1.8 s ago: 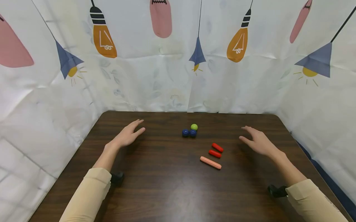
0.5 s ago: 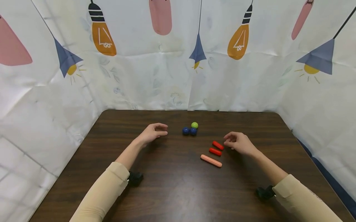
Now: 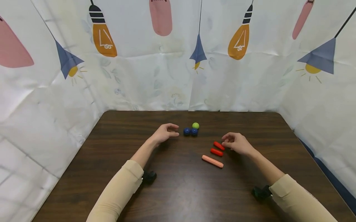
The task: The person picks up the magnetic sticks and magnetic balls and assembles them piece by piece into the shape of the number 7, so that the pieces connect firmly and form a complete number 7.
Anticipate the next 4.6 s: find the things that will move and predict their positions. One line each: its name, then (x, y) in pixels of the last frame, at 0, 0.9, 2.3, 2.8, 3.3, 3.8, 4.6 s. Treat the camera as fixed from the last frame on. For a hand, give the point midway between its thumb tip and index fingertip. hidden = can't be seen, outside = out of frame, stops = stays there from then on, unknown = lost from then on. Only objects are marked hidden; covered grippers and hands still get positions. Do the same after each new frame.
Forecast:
blue magnetic ball: (187, 131) (187, 132) (185, 136) stops
short red magnetic stick: (219, 146) (219, 146) (219, 145) (219, 145) (215, 142) (208, 140) (200, 140)
left hand: (173, 131) (182, 130) (181, 137) stops
right hand: (218, 143) (215, 144) (217, 148) (216, 148) (210, 143) (205, 143) (196, 142)

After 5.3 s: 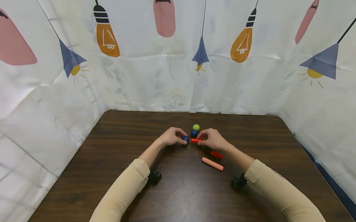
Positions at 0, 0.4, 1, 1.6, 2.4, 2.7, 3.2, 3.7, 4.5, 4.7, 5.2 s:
blue magnetic ball: (194, 134) (194, 134) (194, 134) (194, 134) (194, 134) (195, 133) (197, 136) (199, 138) (203, 139) stops
right hand: (193, 143) (191, 143) (193, 143) (194, 138) (191, 133) (190, 134) (192, 137) (194, 139) (198, 140) stops

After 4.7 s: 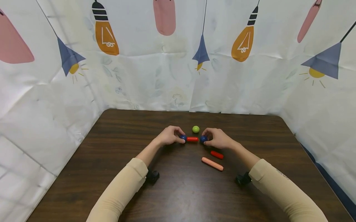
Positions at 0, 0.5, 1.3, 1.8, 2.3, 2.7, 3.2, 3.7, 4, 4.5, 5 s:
left hand: (179, 140) (180, 139) (184, 137) (187, 137) stops
right hand: (199, 141) (198, 141) (198, 139) (198, 138) (199, 138) (201, 139) (205, 141) (207, 145) (209, 148) (212, 153) (212, 156)

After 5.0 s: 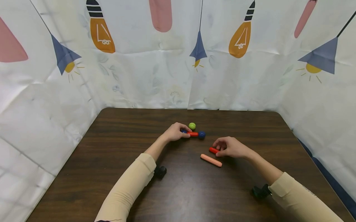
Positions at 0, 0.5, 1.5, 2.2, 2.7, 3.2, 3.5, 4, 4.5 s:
short red magnetic stick: (215, 151) (215, 151) (211, 147) (203, 146) (197, 146) (191, 150) (188, 151) (185, 154) (186, 155)
right hand: (210, 153) (210, 153) (206, 148) (198, 147) (192, 148) (186, 152) (183, 153) (180, 156) (180, 157)

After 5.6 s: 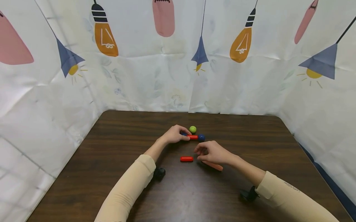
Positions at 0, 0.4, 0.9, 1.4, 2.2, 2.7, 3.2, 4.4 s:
long peach magnetic stick: (212, 165) (212, 165) (212, 165) (212, 165) (211, 164) (211, 163) (210, 162) (206, 154)
right hand: (191, 157) (196, 158) (201, 159) (203, 164) (203, 167) (203, 165) (202, 161) (201, 152)

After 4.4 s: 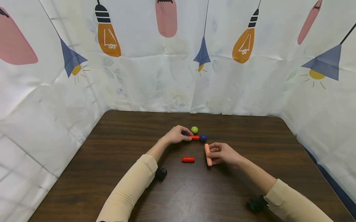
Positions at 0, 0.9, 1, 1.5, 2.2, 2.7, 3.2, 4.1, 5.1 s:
long peach magnetic stick: (208, 155) (204, 150) (203, 150) (201, 150) (200, 148) stops
left hand: (187, 138) (187, 139) (187, 138) (187, 139) (187, 139) (187, 139) (187, 138) (188, 139) (181, 134)
right hand: (202, 153) (199, 148) (198, 148) (196, 148) stops

